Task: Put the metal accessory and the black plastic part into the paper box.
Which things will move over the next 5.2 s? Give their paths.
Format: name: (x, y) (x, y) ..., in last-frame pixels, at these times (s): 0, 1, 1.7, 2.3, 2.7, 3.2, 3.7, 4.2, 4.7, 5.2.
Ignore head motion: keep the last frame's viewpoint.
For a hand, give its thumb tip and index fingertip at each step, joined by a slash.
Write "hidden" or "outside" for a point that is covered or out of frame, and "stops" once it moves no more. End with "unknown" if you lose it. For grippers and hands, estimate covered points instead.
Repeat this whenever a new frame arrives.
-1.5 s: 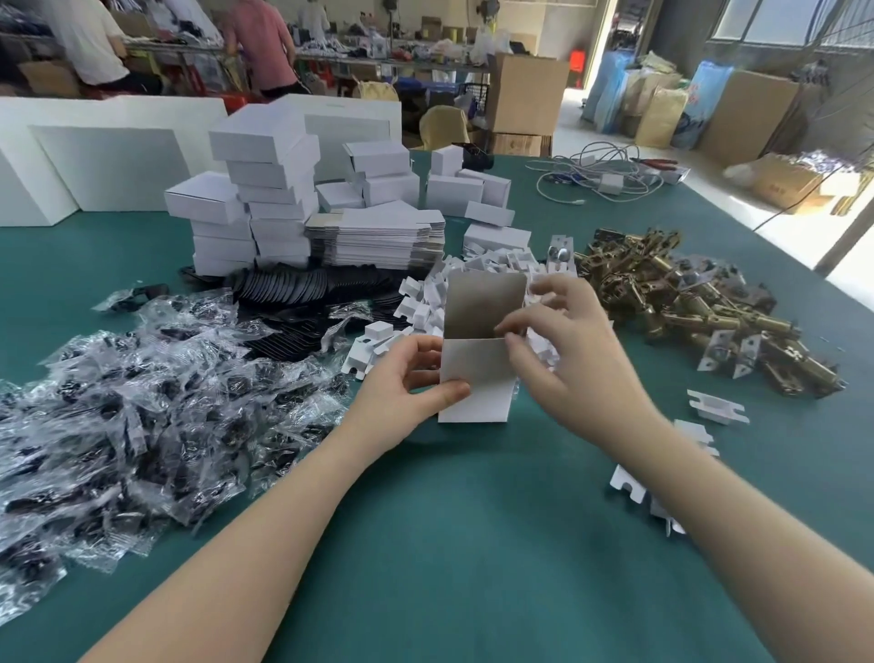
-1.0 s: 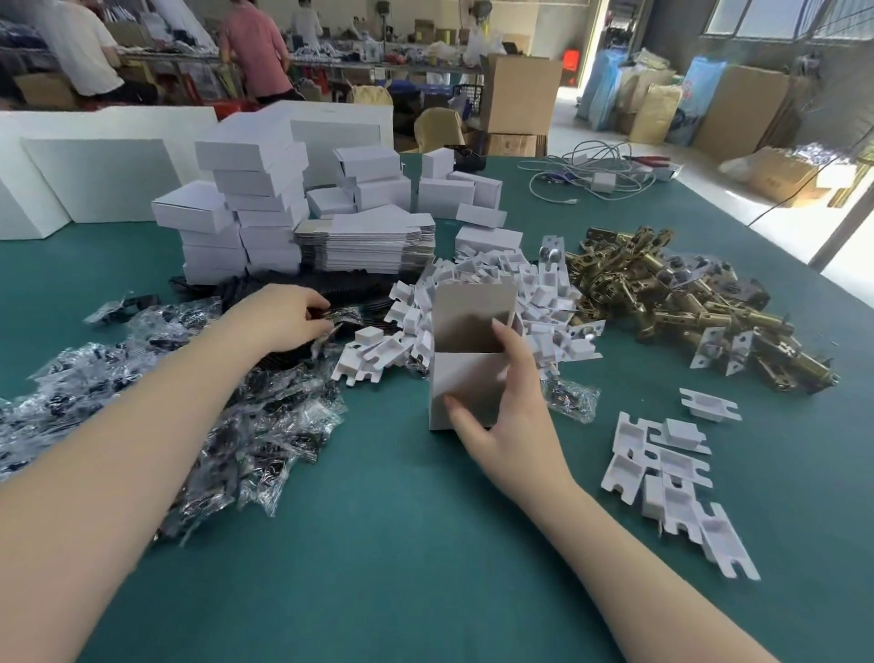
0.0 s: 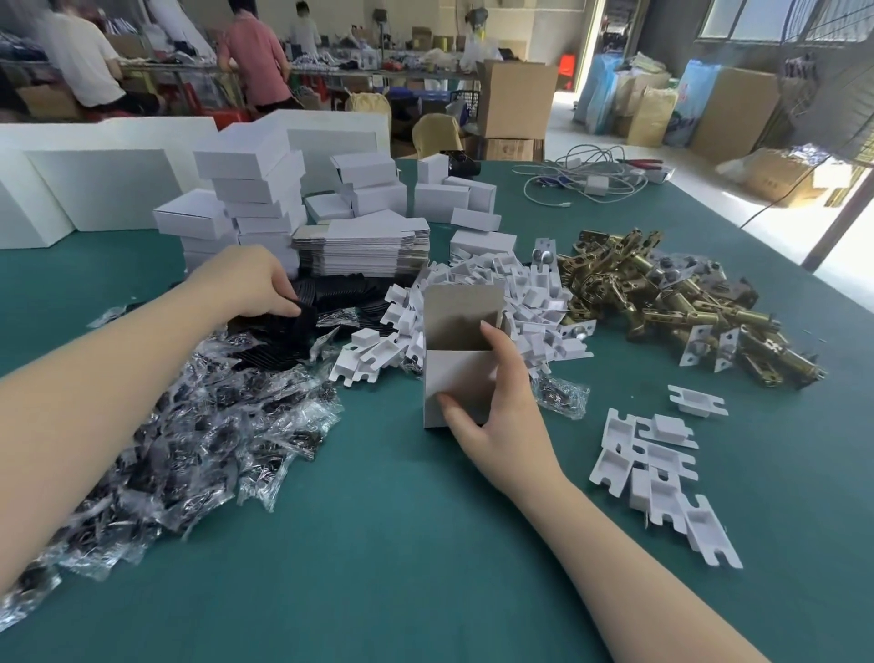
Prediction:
white paper box: (460, 372) (459, 354) (456, 352) (455, 347) (454, 346) (453, 346) (454, 345) (455, 348) stops
black plastic plate: hidden (312, 241) (342, 292) (357, 270) (366, 297) (392, 285) (331, 290) (328, 264) (466, 296) hidden
left hand: (296, 308)/(290, 300) (291, 242)/(306, 228) (347, 277)/(349, 273) (374, 289)/(378, 255) (374, 286)/(378, 246) (382, 284)/(394, 271) (342, 278)/(343, 256) (334, 258)/(328, 237) (469, 296)/(483, 285) (468, 308)/(479, 316)
right hand: (441, 397)/(472, 325) (439, 389)/(509, 306) (436, 390)/(484, 322) (435, 389)/(477, 325) (436, 386)/(473, 328) (434, 387)/(470, 330) (434, 387)/(472, 326) (435, 389)/(473, 328) (436, 385)/(467, 327) (446, 366)/(463, 330)

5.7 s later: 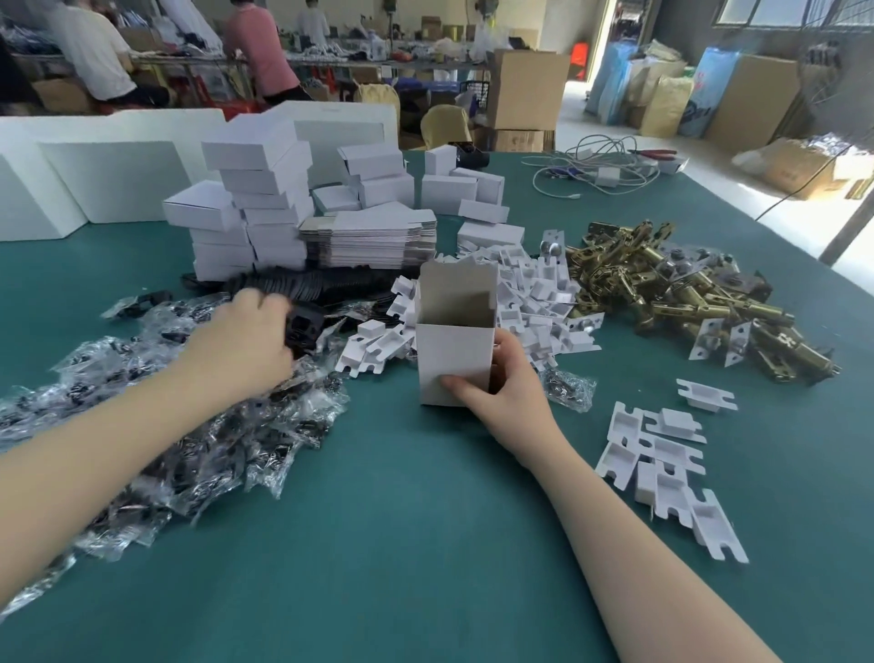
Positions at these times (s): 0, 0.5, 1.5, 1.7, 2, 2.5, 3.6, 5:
small clear bag of hardware: hidden hidden (470, 298) (470, 308) (475, 303) (460, 314) hidden hidden
left hand: (277, 340)/(279, 310) (242, 292)/(234, 308) (472, 280)/(485, 280) (464, 297)/(478, 298) (455, 303)/(463, 309) (465, 284)/(464, 283) (419, 318)/(446, 283) (442, 326)/(449, 303)
right hand: (443, 381)/(464, 336) (445, 381)/(466, 334) (444, 380)/(459, 342) (446, 380)/(461, 345) (445, 379)/(459, 344) (441, 387)/(451, 347) (451, 370)/(487, 306) (466, 329)/(466, 313)

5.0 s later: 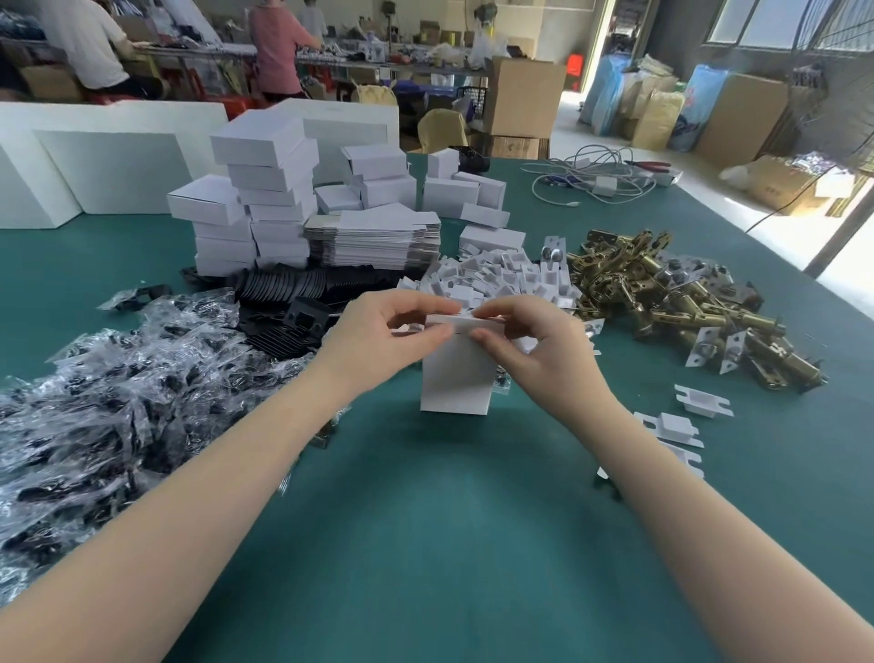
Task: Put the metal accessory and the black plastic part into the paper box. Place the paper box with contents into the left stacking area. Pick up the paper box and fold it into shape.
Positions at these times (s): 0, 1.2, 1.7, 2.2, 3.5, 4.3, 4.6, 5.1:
white paper box: (459, 364) (460, 367) (304, 256) (164, 157) (190, 177) stops
white paper box: hidden hidden hidden hidden hidden (452, 308) (480, 310) (485, 310)
left hand: (450, 327)/(459, 305) (453, 352)/(458, 338) unknown
right hand: (473, 331)/(474, 314) (478, 347)/(479, 342) (515, 348)/(494, 341) (496, 351)/(475, 354) (485, 360)/(482, 349) (450, 378)/(448, 342) (471, 372)/(505, 324) (496, 369)/(524, 319)

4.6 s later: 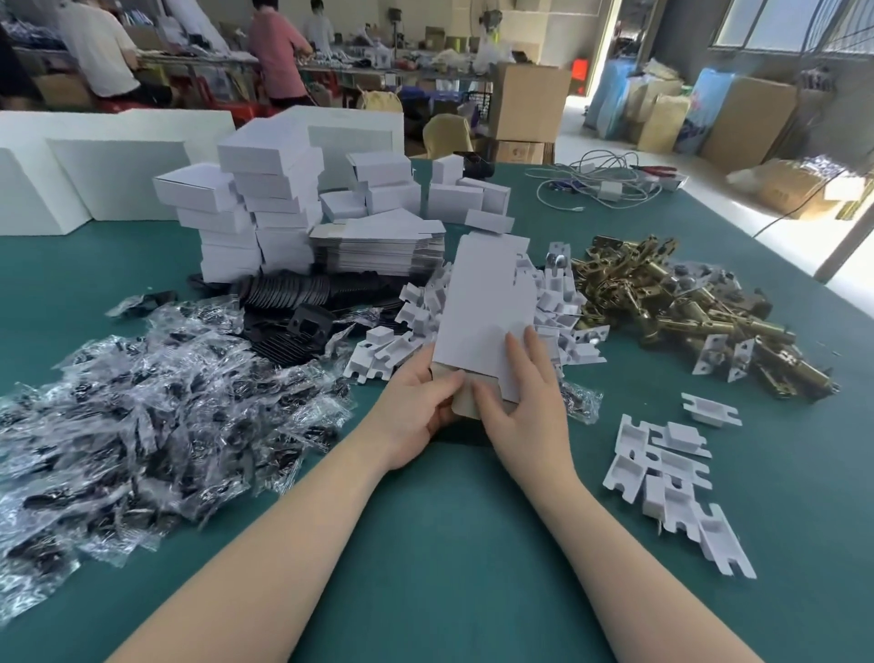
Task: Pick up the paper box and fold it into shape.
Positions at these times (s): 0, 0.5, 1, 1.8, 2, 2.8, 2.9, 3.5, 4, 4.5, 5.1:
white paper box: (485, 317) (490, 318) (490, 330) (489, 359) (487, 374) (492, 350) (492, 352) (490, 361) (490, 364) (479, 353) (480, 351)
left hand: (463, 375)/(475, 347) (459, 371)/(470, 328) (480, 356)/(459, 310) (476, 371)/(469, 353) (449, 334)/(451, 374) (471, 397)/(472, 343) (458, 384)/(468, 348) (458, 377)/(462, 337) (483, 386)/(486, 356) (465, 362)/(464, 347) (478, 378)/(485, 372)
right hand: (475, 380)/(510, 332) (501, 377)/(529, 326) (523, 364)/(530, 323) (528, 340)/(528, 392) (522, 341)/(537, 393) (522, 358)/(519, 319) (500, 376)/(517, 322) (529, 384)/(505, 348) (504, 388)/(512, 373) (498, 393)/(497, 372) (505, 364)/(500, 368)

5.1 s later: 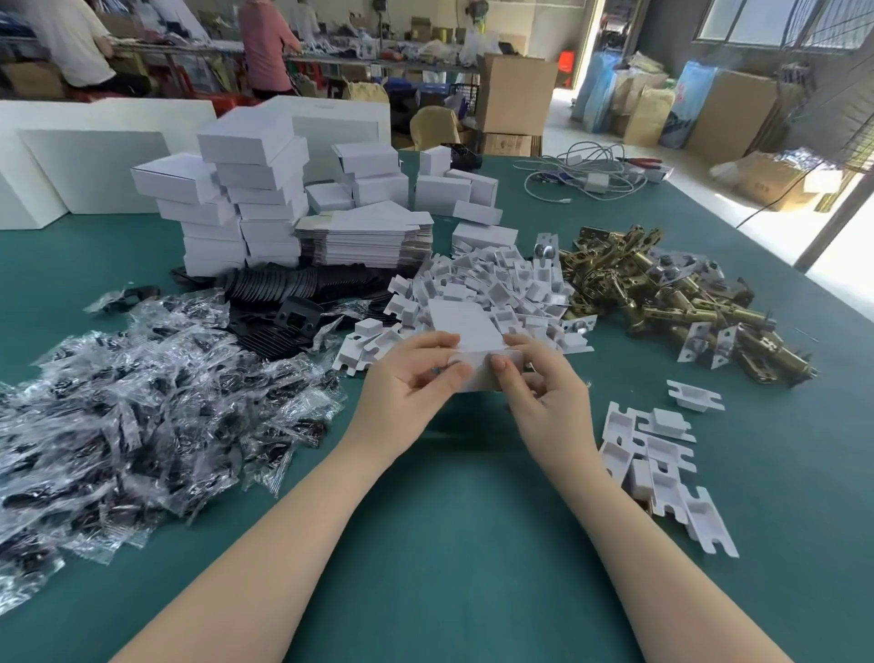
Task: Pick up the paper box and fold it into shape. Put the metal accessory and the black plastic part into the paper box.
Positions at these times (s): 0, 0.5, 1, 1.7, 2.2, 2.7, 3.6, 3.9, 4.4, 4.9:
white paper box: (468, 340) (468, 326) (467, 311) (468, 375) (471, 375) (468, 373) (457, 389) (495, 353) (478, 370) (473, 360)
left hand: (467, 368)/(474, 362) (468, 360)/(476, 364) (475, 367)/(469, 325) (480, 421)/(464, 331) (480, 420)/(462, 333) (478, 418)/(458, 333) (494, 392)/(445, 320) (411, 317)/(430, 310) (463, 389)/(447, 357) (459, 382)/(450, 347)
right hand: (493, 353)/(489, 357) (501, 352)/(499, 345) (501, 355)/(518, 344) (516, 342)/(520, 310) (522, 338)/(518, 320) (518, 349)/(516, 314) (483, 426)/(453, 357) (471, 386)/(493, 361) (566, 295)/(578, 280) (663, 310)/(652, 307)

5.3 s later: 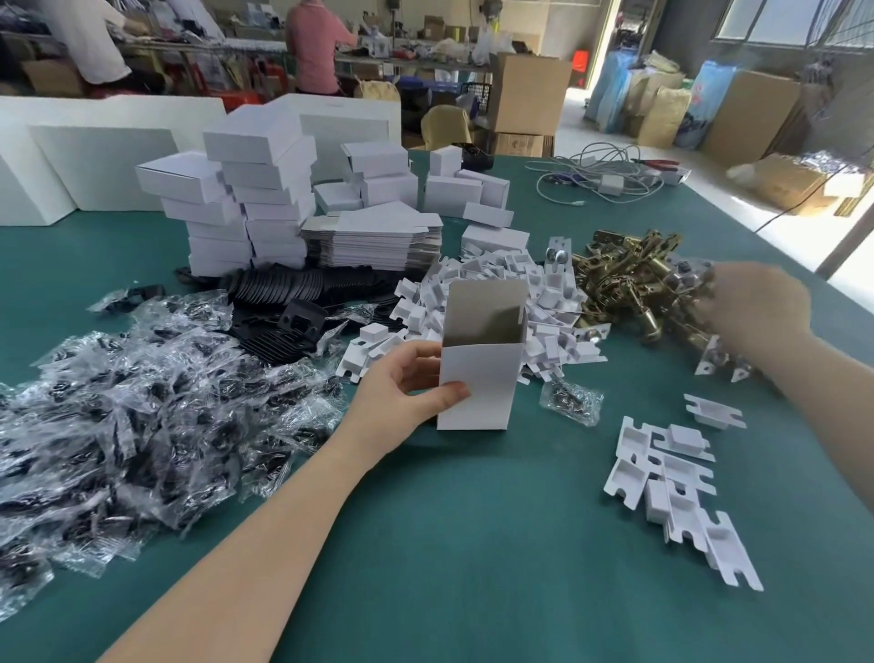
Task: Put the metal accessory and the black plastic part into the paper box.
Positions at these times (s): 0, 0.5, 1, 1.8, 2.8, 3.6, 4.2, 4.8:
white paper box: (481, 368) (479, 368) (468, 364) (465, 362) (465, 360) (466, 362) (457, 365) (468, 360)
brass door latch: (701, 298) (644, 223) (483, 288) hidden hidden hidden hidden hidden
white plastic latch insert: (634, 442) (634, 442) (634, 442) (634, 442) (630, 446) (479, 307) hidden hidden
left hand: (465, 389)/(457, 355) (463, 388)/(456, 355) (459, 383)/(446, 344) (454, 383)/(445, 346) (452, 381)/(442, 344) (453, 382)/(443, 346) (453, 383)/(443, 346) (323, 313)/(290, 296)
right hand: (717, 297)/(716, 298) (677, 187)/(671, 177) (484, 253)/(474, 236) (589, 311)/(578, 317) (632, 426)/(610, 413) (500, 281)/(480, 266) (476, 307)/(486, 280) (457, 384)/(479, 352)

